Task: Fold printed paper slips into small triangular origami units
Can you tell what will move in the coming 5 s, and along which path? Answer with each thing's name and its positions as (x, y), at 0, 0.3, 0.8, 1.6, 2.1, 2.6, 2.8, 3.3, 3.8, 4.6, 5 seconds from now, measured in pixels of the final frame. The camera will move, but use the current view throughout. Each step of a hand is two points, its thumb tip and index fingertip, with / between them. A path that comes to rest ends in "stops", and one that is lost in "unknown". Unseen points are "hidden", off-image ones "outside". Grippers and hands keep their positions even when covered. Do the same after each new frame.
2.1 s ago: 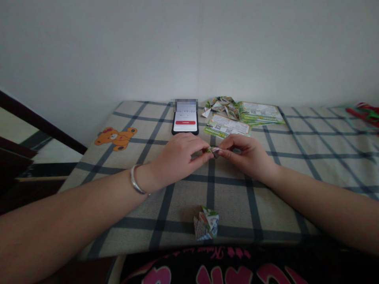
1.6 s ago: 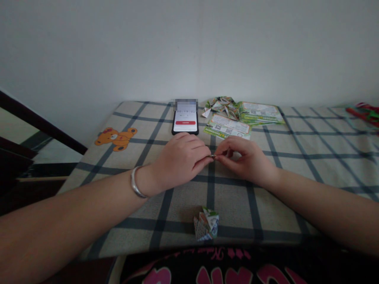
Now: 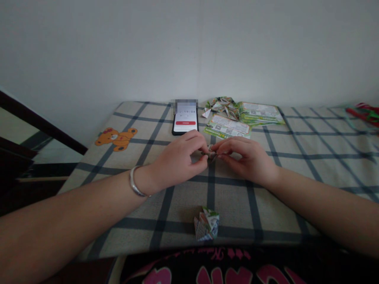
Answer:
small folded printed paper slip: (211, 153) (211, 154) (212, 153) (212, 160) (212, 153) (215, 155) (215, 157) (216, 160) stops
left hand: (204, 156)/(208, 156) (201, 155)/(206, 154) (203, 155)/(207, 154) (203, 156)/(209, 154) (207, 154)/(215, 150) (210, 160)/(213, 156) (212, 162)/(214, 157) (213, 160)/(215, 158) (212, 163)/(212, 165) stops
right hand: (222, 157)/(219, 159) (224, 156)/(218, 157) (221, 158)/(222, 156) (224, 157)/(216, 154) (221, 158)/(219, 157) (220, 159)/(226, 159) (220, 160)/(219, 155) (215, 164)/(218, 160) (220, 162)/(218, 162) stops

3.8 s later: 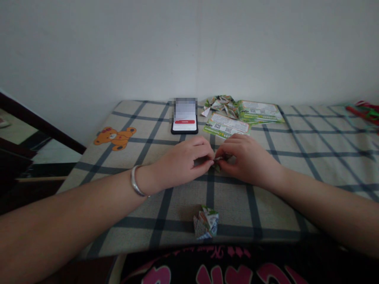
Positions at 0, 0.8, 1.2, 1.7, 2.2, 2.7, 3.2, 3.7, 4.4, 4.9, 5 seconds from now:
left hand: (211, 162)/(210, 164) (209, 164)/(209, 164) (208, 163)/(208, 164) (204, 160)/(204, 159) (205, 167)/(208, 165) (204, 165)/(204, 166) (204, 164)/(207, 165) (205, 163)/(208, 162) (205, 162)/(206, 159) (205, 161)/(201, 158) (206, 160)/(200, 159)
right hand: (219, 161)/(217, 161) (221, 158)/(220, 163) (218, 158)/(217, 161) (220, 167)/(221, 161) (220, 169)/(217, 167) (218, 168)/(217, 167) (218, 161)/(220, 157) (218, 161)/(221, 165) (218, 167)/(221, 160) (220, 162)/(225, 161) (219, 161)/(226, 160)

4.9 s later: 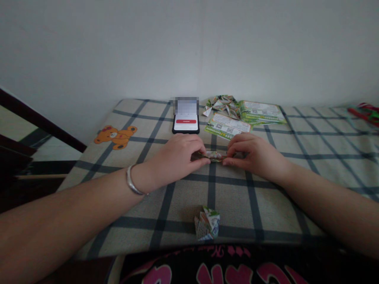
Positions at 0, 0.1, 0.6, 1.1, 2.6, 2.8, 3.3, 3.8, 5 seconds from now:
left hand: (208, 161)/(203, 158) (208, 160)/(202, 159) (206, 159)/(205, 157) (208, 159)/(206, 158) (203, 168)/(205, 168) (198, 167)/(205, 168) (195, 166)/(201, 168) (193, 164)/(198, 169) (206, 164)/(207, 155)
right hand: (222, 163)/(228, 161) (222, 161)/(229, 161) (220, 159)/(224, 159) (220, 162)/(219, 160) (224, 169)/(215, 169) (227, 169)/(218, 172) (230, 169)/(226, 172) (236, 164)/(228, 170) (225, 166)/(219, 155)

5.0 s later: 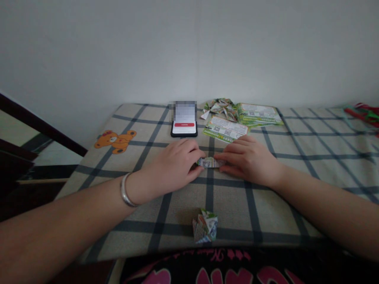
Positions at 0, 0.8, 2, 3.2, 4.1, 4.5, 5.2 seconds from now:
small folded printed paper slip: (209, 163) (211, 159) (211, 159) (215, 142) (223, 114) stops
left hand: (202, 167)/(203, 159) (206, 166)/(207, 159) (207, 164)/(199, 161) (195, 151)/(199, 137) (197, 159)/(201, 155) stops
right hand: (220, 169)/(215, 158) (217, 164)/(218, 160) (216, 163)/(223, 164) (232, 146)/(231, 146) (232, 122)/(231, 117) (236, 149)/(229, 136) (239, 143)/(232, 130)

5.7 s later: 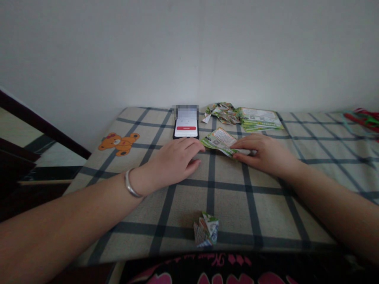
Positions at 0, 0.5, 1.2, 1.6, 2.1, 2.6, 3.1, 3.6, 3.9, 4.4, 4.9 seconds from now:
green and white printed paper slip: (224, 144) (221, 159) (223, 160) (222, 157) (221, 160) (219, 156) (219, 160) (220, 158) (220, 164) (220, 167) (220, 167)
left hand: (199, 161)/(203, 152) (205, 168)/(207, 161) (203, 170)/(210, 163) (204, 173)/(211, 161) (205, 170)/(210, 163) (207, 173)/(213, 162) (207, 168)/(211, 166) (205, 170)/(211, 165) (202, 162)/(206, 152) (202, 163)/(205, 155) (205, 166)/(205, 156)
right hand: (234, 156)/(229, 150) (226, 172)/(223, 171) (230, 183)/(216, 156) (225, 174)/(216, 158) (231, 189)/(216, 164) (223, 175)/(215, 156) (225, 184)/(215, 162) (232, 181)/(224, 175) (234, 183)/(230, 182) (228, 174)/(228, 173) (221, 164)/(222, 159)

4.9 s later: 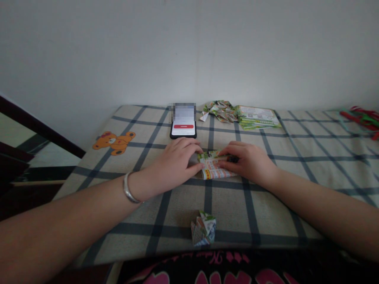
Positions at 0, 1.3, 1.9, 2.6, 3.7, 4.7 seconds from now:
left hand: (202, 165)/(201, 155) (202, 166)/(201, 159) (203, 165)/(207, 154) (203, 166)/(203, 155) (205, 166)/(210, 158) (198, 154)/(199, 147)
right hand: (218, 163)/(219, 158) (219, 162)/(218, 153) (218, 163)/(220, 155) (218, 163)/(219, 153) (218, 163)/(218, 155) (225, 156)/(227, 150)

